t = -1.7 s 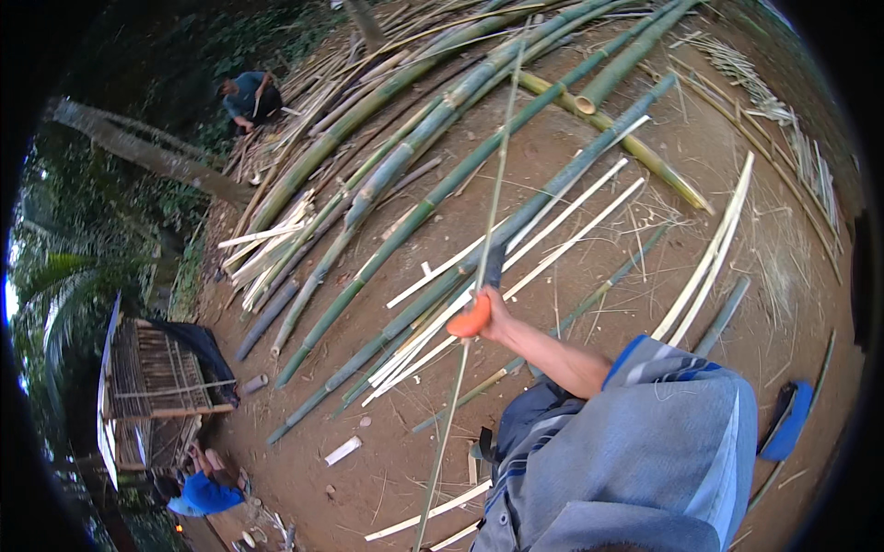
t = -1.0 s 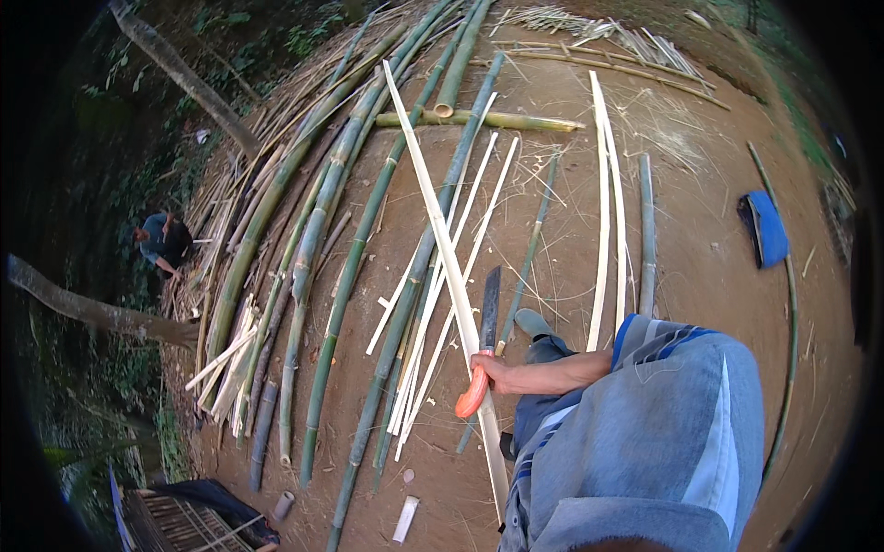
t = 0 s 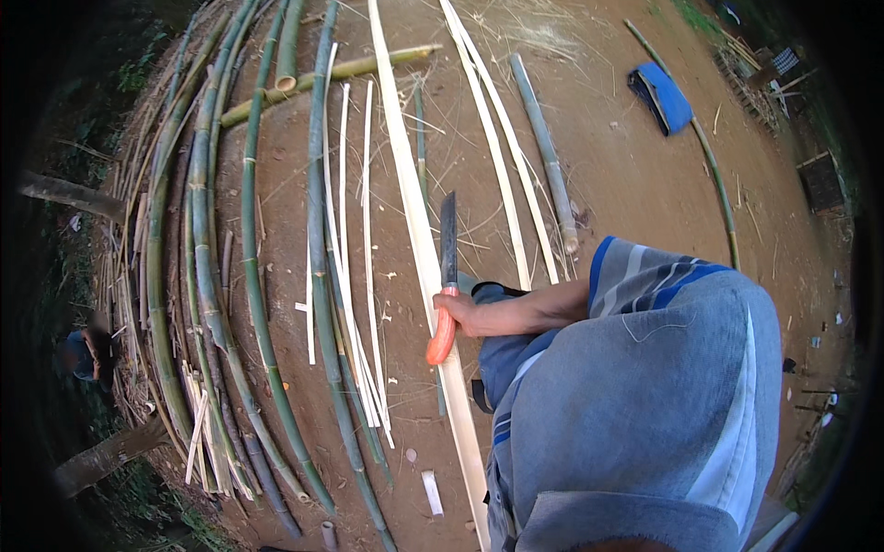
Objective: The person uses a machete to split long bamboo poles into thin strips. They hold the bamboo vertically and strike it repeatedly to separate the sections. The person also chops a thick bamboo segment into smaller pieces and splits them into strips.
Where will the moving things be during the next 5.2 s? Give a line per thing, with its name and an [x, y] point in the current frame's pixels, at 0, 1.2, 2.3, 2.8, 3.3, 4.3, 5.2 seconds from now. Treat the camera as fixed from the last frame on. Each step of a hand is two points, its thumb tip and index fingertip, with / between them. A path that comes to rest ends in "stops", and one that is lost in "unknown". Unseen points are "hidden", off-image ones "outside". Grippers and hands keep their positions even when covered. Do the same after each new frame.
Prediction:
machete with orange handle: [447, 273] [475, 312] [481, 146] [483, 384] [490, 359] [478, 285] [632, 288]
long split bamboo strip, green outside and pale inside: [430, 276] [446, 365] [486, 408] [481, 406] [468, 408] [487, 302] [487, 302]
left hand: [288, 490]/[286, 475] [504, 452]/[477, 455] [550, 432]/[522, 440] [557, 445]/[560, 448] [555, 433]/[542, 446] [622, 449]/[614, 454] [620, 536]/[610, 538]
right hand: [434, 303]/[438, 305] [457, 336]/[456, 334] [501, 156]/[496, 150] [513, 361]/[500, 354] [522, 339]/[510, 329] [499, 288]/[494, 280] [635, 295]/[637, 291]

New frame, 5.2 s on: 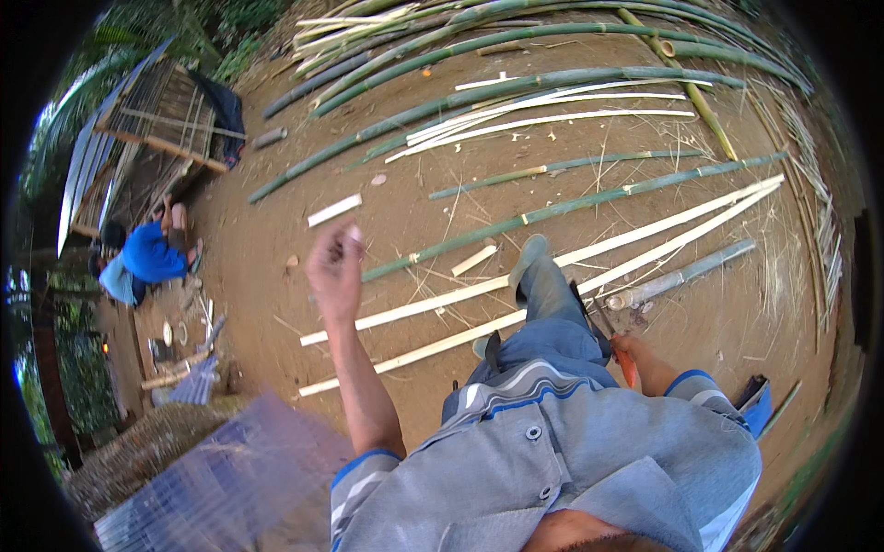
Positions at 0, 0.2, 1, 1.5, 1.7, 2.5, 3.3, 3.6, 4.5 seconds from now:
machete with orange handle: [612, 338] [599, 332] [621, 184] [580, 159] [580, 152] [588, 144] [606, 79] [576, 67] [476, 32]
left hand: [360, 236]/[357, 224] [435, 269]/[428, 253] [439, 120]/[430, 115] [459, 106]/[455, 108] [434, 109]/[432, 111] outside unknown
right hand: [605, 345]/[609, 347] [595, 339]/[596, 344] [609, 183]/[614, 186] [576, 159]/[579, 176] [577, 155]/[579, 168] [580, 146]/[583, 154] [606, 83]/[612, 89] [576, 71]/[582, 75] [472, 35]/[479, 37]

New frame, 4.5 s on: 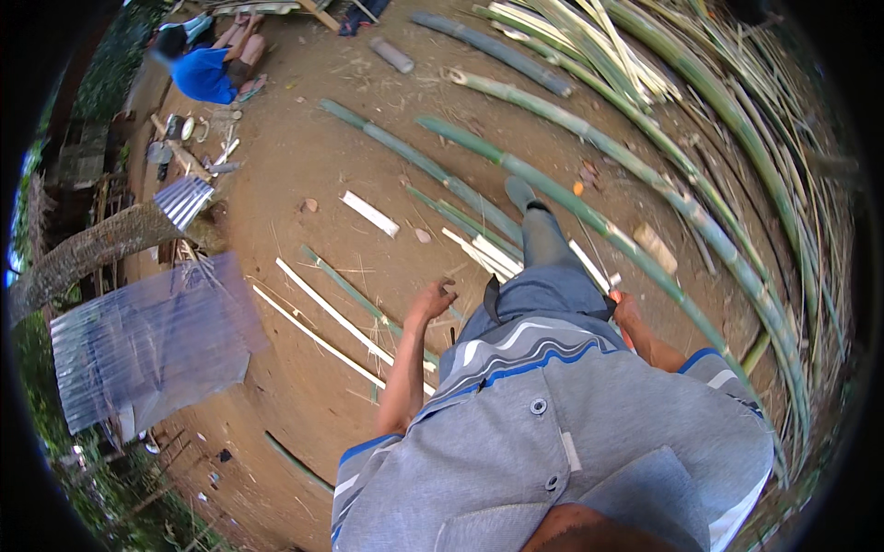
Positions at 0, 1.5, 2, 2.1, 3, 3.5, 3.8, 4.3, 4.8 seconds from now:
machete with orange handle: [616, 301] [447, 73] [408, 62] [410, 49] [402, 53] [391, 49] [373, 41] outside outside
thick gray bamboo segment: [493, 50] [493, 50] [493, 50] [493, 50] [492, 60] [454, 47] [382, 10] outside outside
left hand: [456, 296]/[452, 284] [283, 152]/[286, 155] [322, 61]/[324, 62] [328, 53]/[330, 54] [442, 40]/[457, 29] [409, 36]/[421, 36] [326, 11]/[335, 14] [279, 8]/outside unknown
right hand: [605, 302]/[612, 303] [432, 105]/[449, 112] [397, 82]/[410, 86] [395, 70]/[408, 74] [366, 49]/[369, 52] [358, 47]/[361, 49] [367, 35]/[361, 45] outside outside

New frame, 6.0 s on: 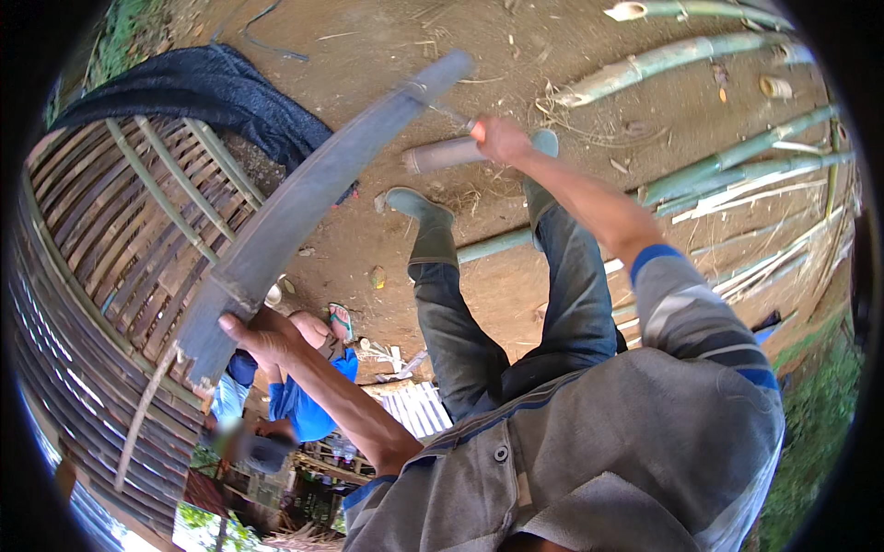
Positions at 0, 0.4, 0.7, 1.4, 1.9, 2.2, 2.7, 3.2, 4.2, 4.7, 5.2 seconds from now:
machete with orange handle: [453, 117] [472, 118] [447, 129] [471, 130] [470, 139] [476, 147] [489, 140] [517, 136] [515, 130] [513, 121] [533, 126]
thick gray bamboo segment: [325, 179] [313, 208] [351, 220] [376, 220] [381, 240] [390, 242] [401, 250] [410, 248] [426, 244] [435, 260] [458, 262]
left hand: [224, 321]/[215, 295] [246, 377]/[237, 336] [271, 403]/[253, 364] [291, 428]/[278, 406] [294, 411]/[292, 392] [291, 416]/[293, 399] [283, 419]/[289, 403] [277, 434]/[293, 421] [323, 426]/[319, 384] [377, 443]/[374, 408] [434, 458]/[432, 434]
right hand: [485, 146]/[482, 129] [506, 137]/[501, 123] [514, 140]/[503, 123] [519, 145]/[511, 128] [526, 146]/[517, 130] [533, 151]/[524, 136] [531, 146]/[519, 130] [546, 149]/[534, 133] [553, 158]/[543, 140] [562, 152]/[555, 142] [570, 155]/[565, 141]

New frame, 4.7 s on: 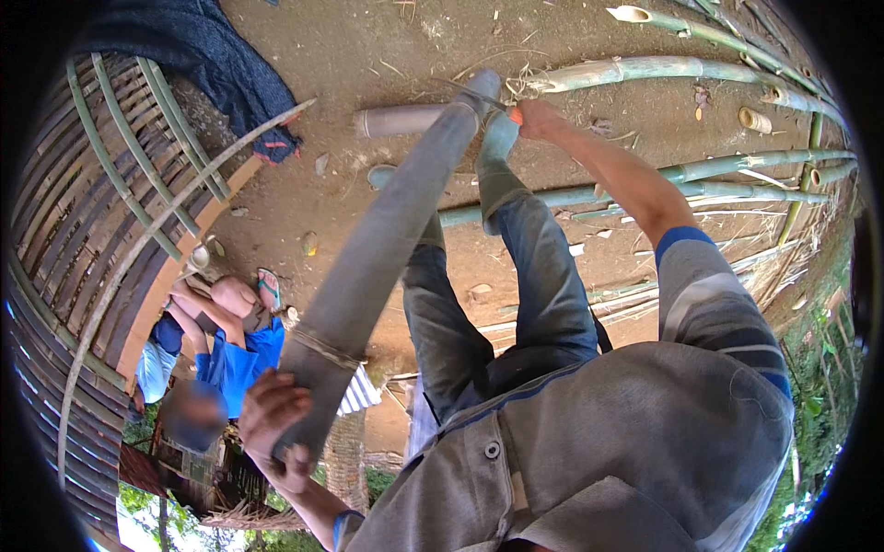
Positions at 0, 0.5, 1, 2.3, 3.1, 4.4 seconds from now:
machete with orange handle: [483, 98] [503, 107] [512, 118] [529, 135] [505, 124] [366, 286]
thick gray bamboo segment: [387, 235] [409, 240] [426, 263] [392, 306] [332, 252] [364, 325]
left hand: [312, 454]/[304, 408] [377, 470]/[374, 441] [395, 467]/[395, 451] [349, 464]/[334, 403] [276, 407]/[277, 380] [313, 415]/[314, 373]
right hand: [529, 138]/[523, 127] [537, 143]/[534, 128] [545, 142]/[534, 127] [514, 143]/[514, 122] [505, 135]/[505, 118] [487, 298]/[469, 272]

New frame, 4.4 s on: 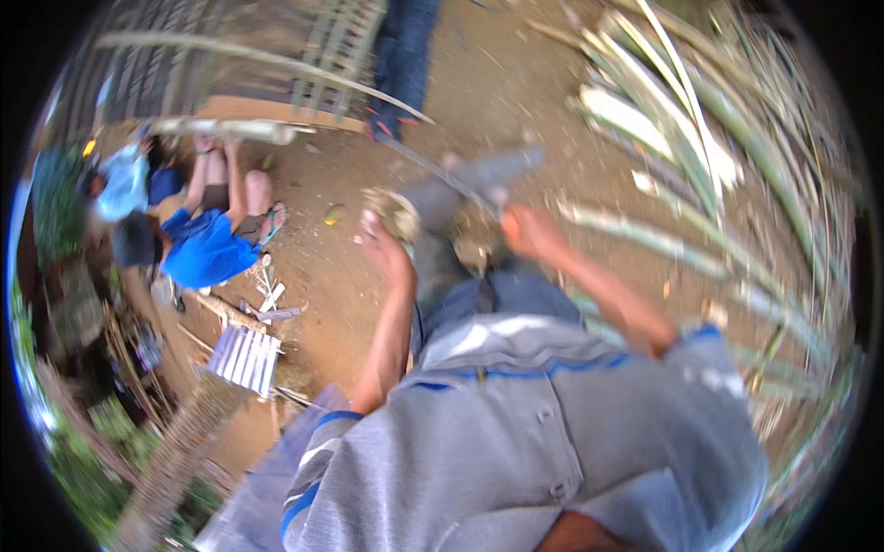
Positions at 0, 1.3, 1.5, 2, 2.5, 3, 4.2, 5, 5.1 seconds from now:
machete with orange handle: [456, 186] [481, 177] [494, 186] [506, 185] [455, 201] [467, 213] [509, 176] [499, 199] [505, 204]
thick gray bamboo segment: [459, 186] [482, 200] [483, 204] [490, 206] [474, 204] [482, 209] [487, 216] [470, 226] [482, 237]
left hand: [370, 215]/[377, 209] [404, 178]/[401, 177] [408, 187]/[403, 190] [421, 179]/[415, 178] [356, 206]/[365, 199] [364, 219]/[380, 205] [417, 177]/[429, 171] [404, 201]/[404, 197] [416, 209]/[416, 203]
right hand: [512, 232]/[509, 215] [524, 223]/[527, 204] [529, 231]/[531, 216] [534, 227]/[537, 212] [509, 241]/[507, 224] [525, 253]/[522, 234] [542, 228]/[542, 213] [535, 247]/[534, 231] [542, 250]/[541, 235]

